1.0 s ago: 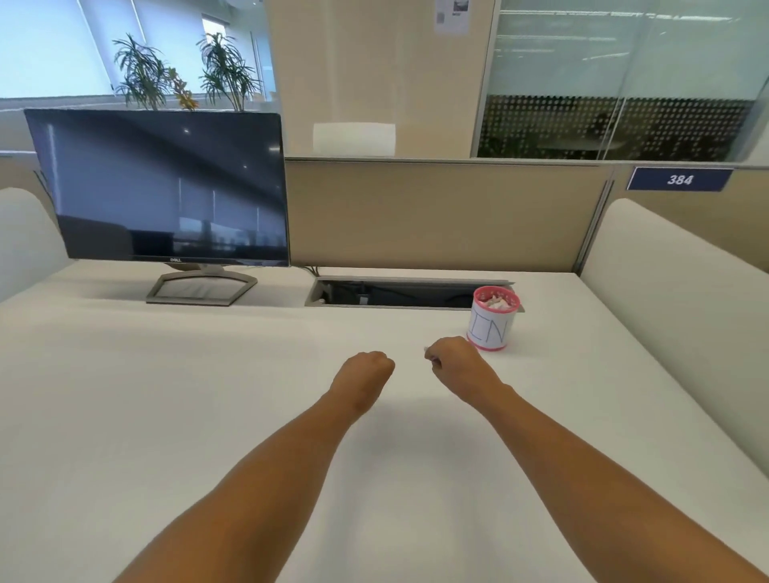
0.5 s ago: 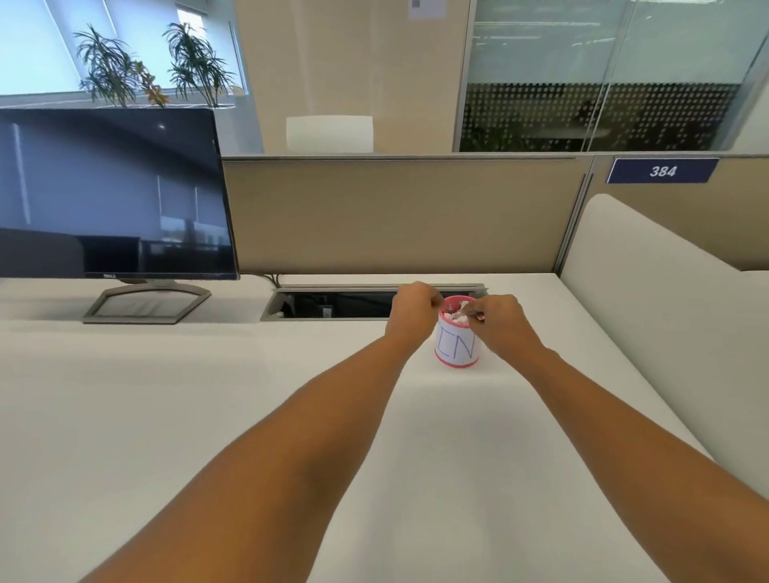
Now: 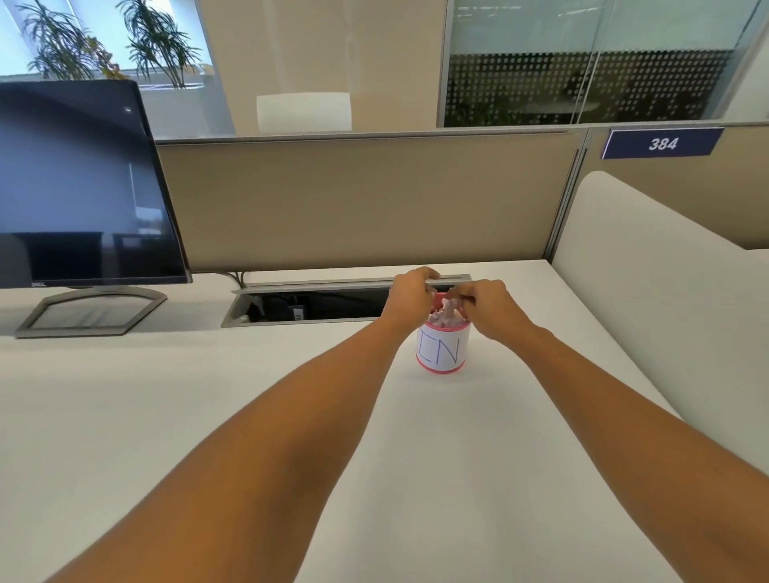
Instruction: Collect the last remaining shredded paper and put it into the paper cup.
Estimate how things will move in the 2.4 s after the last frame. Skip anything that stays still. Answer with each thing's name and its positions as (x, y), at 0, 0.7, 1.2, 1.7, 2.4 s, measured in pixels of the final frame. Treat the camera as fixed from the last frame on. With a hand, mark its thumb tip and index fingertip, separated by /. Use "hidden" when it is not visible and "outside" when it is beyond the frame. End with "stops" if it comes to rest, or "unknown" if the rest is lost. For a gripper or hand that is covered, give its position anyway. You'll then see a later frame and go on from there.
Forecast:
left hand: (427, 290)/(435, 276) (413, 304)/(421, 298) (416, 308)/(421, 297) (414, 307)/(421, 297) (412, 311)/(412, 302)
right hand: (463, 293)/(447, 295) (435, 316)/(436, 313) (427, 313)/(432, 312) (426, 312)/(431, 313) (426, 313)/(430, 305)

